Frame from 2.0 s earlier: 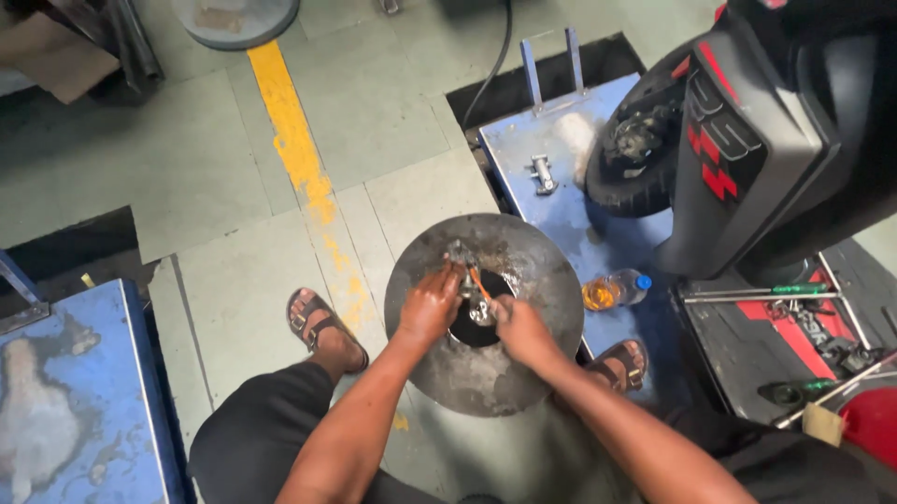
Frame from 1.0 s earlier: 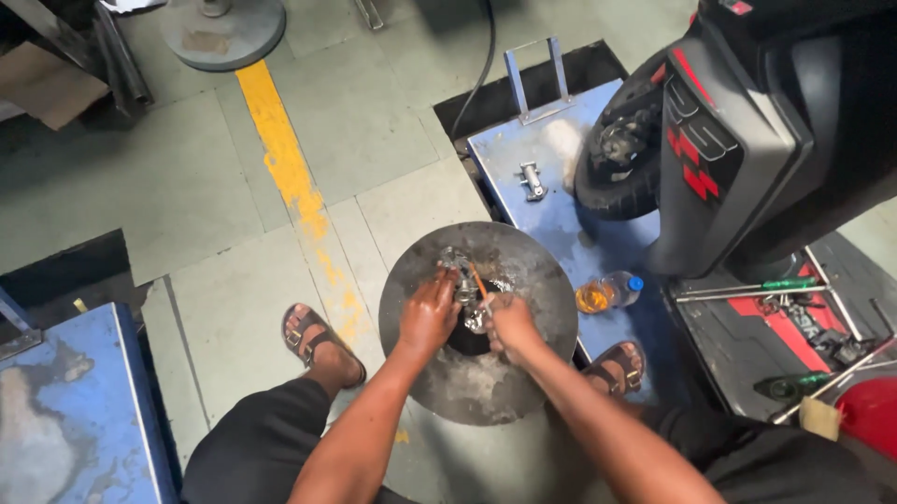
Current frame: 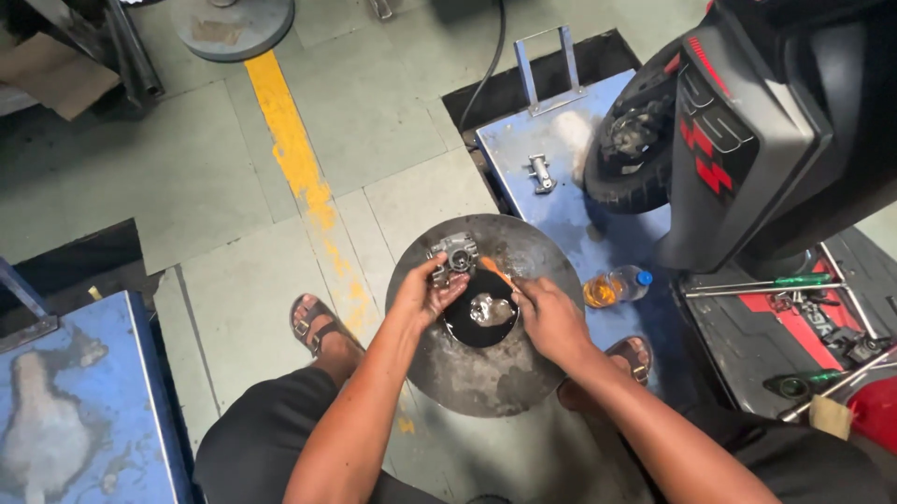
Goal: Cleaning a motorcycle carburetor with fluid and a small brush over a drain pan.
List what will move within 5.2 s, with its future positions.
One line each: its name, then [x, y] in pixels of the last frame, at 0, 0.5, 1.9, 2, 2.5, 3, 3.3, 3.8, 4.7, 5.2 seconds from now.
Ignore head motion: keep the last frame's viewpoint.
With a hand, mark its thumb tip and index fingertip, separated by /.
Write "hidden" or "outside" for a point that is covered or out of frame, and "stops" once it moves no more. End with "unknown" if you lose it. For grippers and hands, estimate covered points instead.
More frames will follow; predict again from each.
metal carburetor body: [453, 259] [447, 259] [451, 268] [448, 259] [442, 257] [465, 254] [442, 250] [450, 253] [463, 268] [486, 288]
orange toothbrush: [506, 279] [471, 260] [478, 276] [477, 272] [481, 269] [473, 261] [469, 256] [474, 263] [526, 282] [525, 245]
left hand: [442, 255]/[454, 266] [441, 256]/[453, 266] [448, 259]/[451, 267] [443, 257]/[451, 267] [436, 255]/[447, 263] [459, 252]/[463, 256] [433, 248]/[440, 256] [452, 253]/[457, 260] [462, 297]/[448, 257] [489, 318]/[469, 265]
right hand: [517, 295]/[518, 281] [494, 287]/[486, 272] [488, 285]/[490, 281] [487, 287]/[492, 288] [492, 279]/[503, 280] [486, 261]/[495, 265] [485, 262]/[488, 273] [480, 260]/[482, 265] [550, 309]/[552, 289] [514, 286]/[500, 275]

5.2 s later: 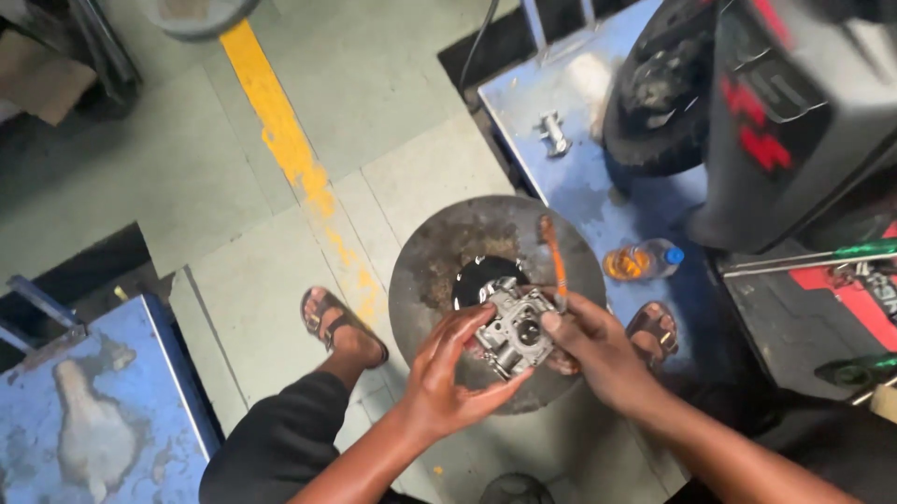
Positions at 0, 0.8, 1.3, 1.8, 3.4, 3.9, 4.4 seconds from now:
metal carburetor body: [513, 329] [491, 293] [489, 298] [486, 309] hidden hidden hidden
orange toothbrush: [558, 263] [542, 304] [531, 306] [528, 309] hidden hidden hidden
left hand: [521, 374]/[491, 311] [500, 336]/[465, 282] [493, 342]/[478, 297] [487, 340]/[470, 297] unknown
right hand: [548, 320]/[527, 300] [572, 341]/[574, 332] [556, 340]/[556, 337] [550, 339]/[558, 329] unknown

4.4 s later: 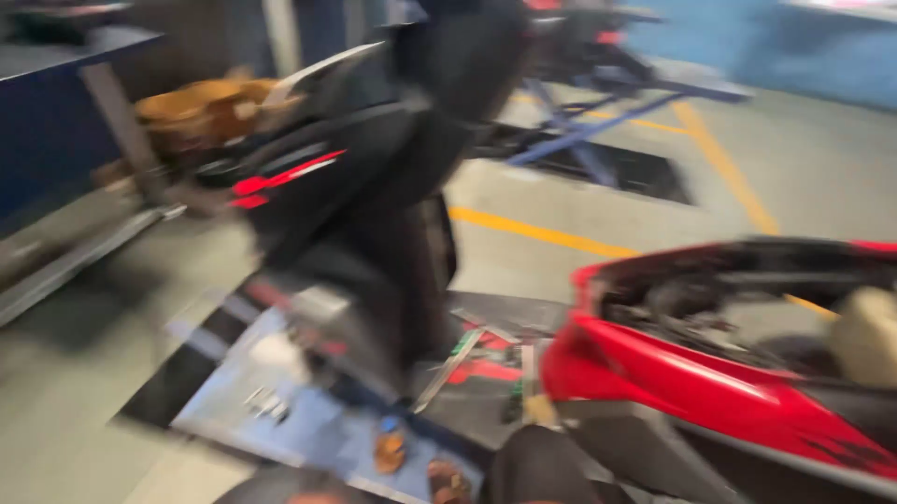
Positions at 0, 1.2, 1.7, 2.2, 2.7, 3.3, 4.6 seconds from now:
metal carburetor body: hidden outside outside [254, 479] [221, 496] outside outside
orange toothbrush: hidden [278, 489] [233, 498] hidden hidden outside outside
right hand: [299, 471]/[307, 464] [296, 499]/[284, 485] outside/[251, 487] [311, 494]/[302, 484] [350, 467]/[340, 458] outside outside

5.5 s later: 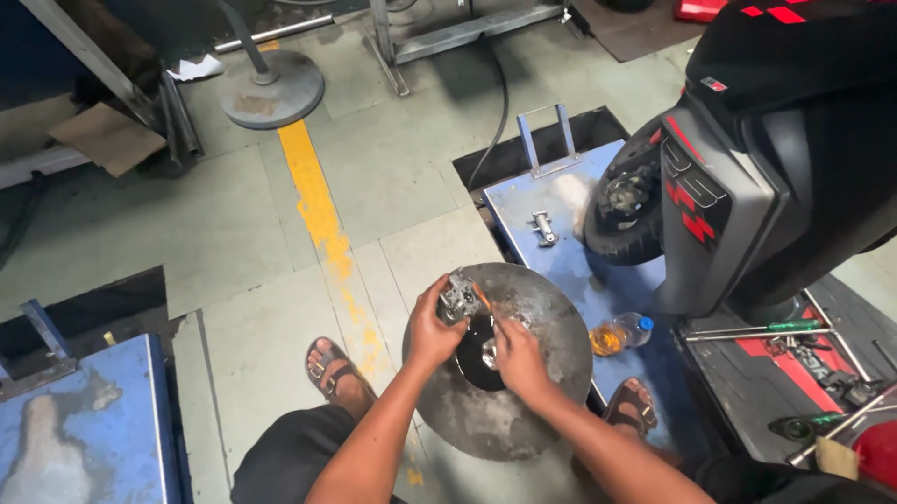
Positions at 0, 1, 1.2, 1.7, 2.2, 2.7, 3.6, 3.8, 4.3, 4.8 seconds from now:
metal carburetor body: [460, 295] [468, 295] [472, 316] [472, 294] [488, 284] [484, 315] [492, 307] [501, 306] [491, 311] [497, 315]
orange toothbrush: [486, 304] [498, 330] [500, 335] [534, 336] [543, 360] stops
blue-capped plastic bottle of amber fluid: [618, 333] [618, 333] [618, 333] [618, 333] [618, 333] [629, 325] [609, 392] [572, 378] [582, 383] [586, 377]
left hand: [465, 316]/[442, 272] [481, 311]/[456, 273] [487, 328]/[464, 295] [480, 317]/[458, 272] [483, 326]/[499, 284] [475, 303]/[482, 307] [470, 298]/[489, 303] [473, 299]/[492, 303] [469, 293]/[490, 294] [479, 300]/[499, 301]

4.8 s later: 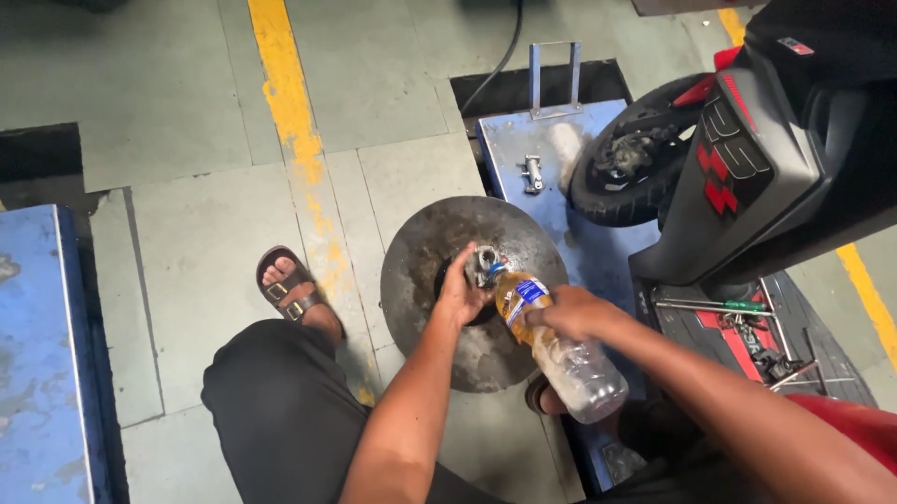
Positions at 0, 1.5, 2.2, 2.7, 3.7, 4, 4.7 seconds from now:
metal carburetor body: [486, 266] [477, 248] [488, 251] [488, 252] [485, 271] [478, 266] [487, 247]
blue-capped plastic bottle of amber fluid: [558, 344] [568, 331] [579, 335] [582, 326] [571, 328] [578, 333] [571, 335]
left hand: [472, 247]/[490, 253] [468, 238]/[482, 242] [482, 250]/[481, 221] [475, 234]/[485, 232] [473, 246]/[493, 252] [467, 244]/[485, 245] [473, 224]/[493, 230]
right hand: [526, 327]/[539, 315] [536, 314]/[552, 296] [541, 314]/[562, 291] [539, 309]/[565, 280] [528, 311]/[556, 280] [540, 315]/[563, 282] [536, 316]/[563, 290]

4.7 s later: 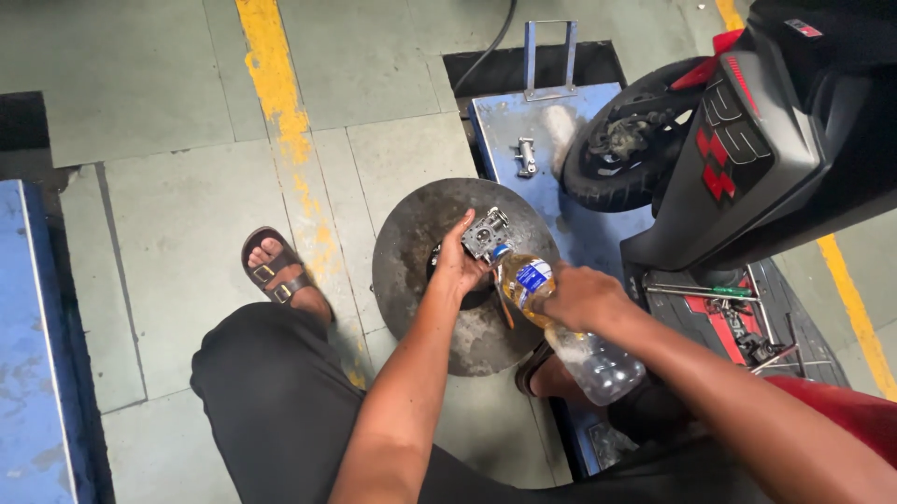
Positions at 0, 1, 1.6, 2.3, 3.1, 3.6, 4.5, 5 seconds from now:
metal carburetor body: [485, 234] [491, 237] [479, 235] [480, 221] [484, 220] [485, 216] [484, 217] [478, 214]
blue-capped plastic bottle of amber fluid: [566, 325] [568, 315] [562, 312] [571, 305] [572, 306] [573, 307] [570, 298] [569, 298]
left hand: [471, 210]/[491, 217] [476, 218]/[490, 218] [473, 215]/[483, 217] [504, 237]/[465, 196] [507, 241]/[480, 195] [501, 232]/[476, 191] [495, 233]/[481, 195] [496, 231]/[471, 196]
right hand: [534, 305]/[561, 280] [535, 293]/[570, 271] [530, 298]/[558, 270] [537, 291]/[567, 262] [536, 288]/[570, 258] [537, 289]/[570, 262] [535, 281]/[571, 255] [530, 283]/[560, 252]

